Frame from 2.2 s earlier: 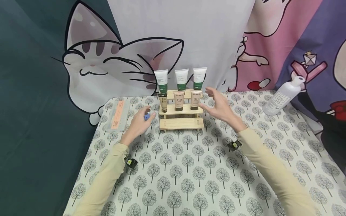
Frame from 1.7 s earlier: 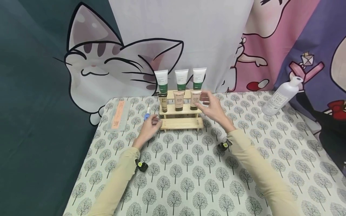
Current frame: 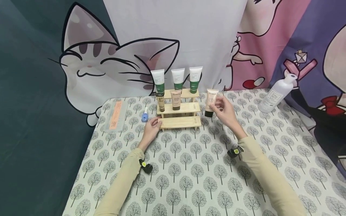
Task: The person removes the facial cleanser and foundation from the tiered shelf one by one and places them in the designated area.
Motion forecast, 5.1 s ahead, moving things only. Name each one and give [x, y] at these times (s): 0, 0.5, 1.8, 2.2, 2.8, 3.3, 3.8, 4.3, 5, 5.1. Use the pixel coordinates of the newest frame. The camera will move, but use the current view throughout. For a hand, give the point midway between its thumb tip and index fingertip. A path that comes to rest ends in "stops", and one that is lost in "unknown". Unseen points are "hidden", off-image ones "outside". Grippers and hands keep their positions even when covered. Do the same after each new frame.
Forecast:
pink BB cream tube: [210, 103] [210, 112] [205, 119] stops
pink BB cream tube: [176, 100] [176, 100] [176, 100] [176, 100] [176, 100] [176, 100] [177, 101] [186, 97] [204, 98] [206, 99]
right hand: [212, 103] [211, 111] [210, 115] [207, 105] [186, 99] [178, 100] [179, 101] [188, 98] [206, 99] [208, 100]

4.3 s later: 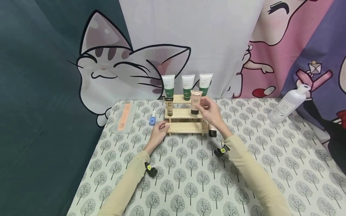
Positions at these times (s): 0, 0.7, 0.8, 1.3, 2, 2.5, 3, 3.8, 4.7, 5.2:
pink BB cream tube: [195, 103] [213, 104] [215, 105] [223, 112] [228, 122] [226, 128] stops
right hand: [197, 103] [214, 105] [217, 106] [226, 112] [231, 121] [228, 127] [231, 128] [218, 114] [186, 108] [172, 108]

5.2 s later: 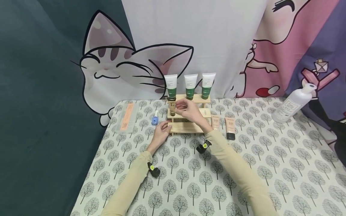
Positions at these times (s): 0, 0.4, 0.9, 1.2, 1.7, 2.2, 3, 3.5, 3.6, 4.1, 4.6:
gold and black foundation tube: [172, 106] [172, 107] [178, 105] [184, 106] [191, 107] [203, 109] [226, 111] [236, 113] [238, 114] [242, 118] [243, 125]
right hand: [175, 107] [171, 107] [178, 106] [184, 107] [192, 109] [203, 110] [226, 112] [237, 113] [239, 114] [243, 118] [244, 125]

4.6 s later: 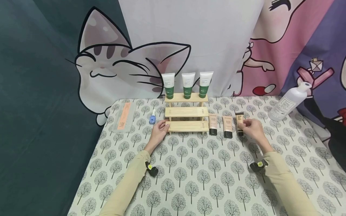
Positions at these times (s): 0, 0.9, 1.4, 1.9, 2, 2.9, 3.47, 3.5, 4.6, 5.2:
white and green cleanser tube: [205, 85] [205, 85] [205, 85] [205, 85] [205, 85] [205, 85] [205, 84] [206, 84] [215, 92] [213, 100]
right hand: [241, 123] [244, 122] [235, 107] [222, 94] [219, 92] [206, 89] [205, 89] [205, 89] [216, 97] [214, 104]

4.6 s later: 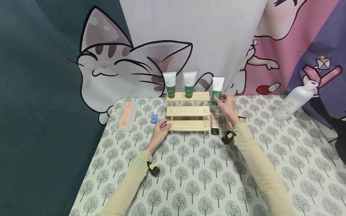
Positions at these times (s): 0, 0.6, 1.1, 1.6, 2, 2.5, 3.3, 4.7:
white and green cleanser tube: [217, 91] [215, 99] [214, 102] stops
white and green cleanser tube: [189, 85] [189, 85] [189, 85] [189, 85] [189, 85] [189, 85] [189, 84] [200, 84]
right hand: [218, 96] [217, 103] [216, 106] [217, 106] [218, 95] [210, 86] [190, 89] [199, 89]

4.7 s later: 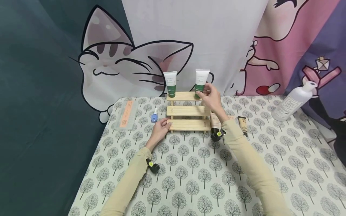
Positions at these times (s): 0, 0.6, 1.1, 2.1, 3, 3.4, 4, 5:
white and green cleanser tube: [201, 83] [210, 83] [220, 82] [231, 89] [230, 100] [229, 102] [227, 105] [228, 105]
right hand: [199, 89] [209, 88] [217, 88] [231, 95] [231, 104] [231, 106] [231, 107] [227, 93]

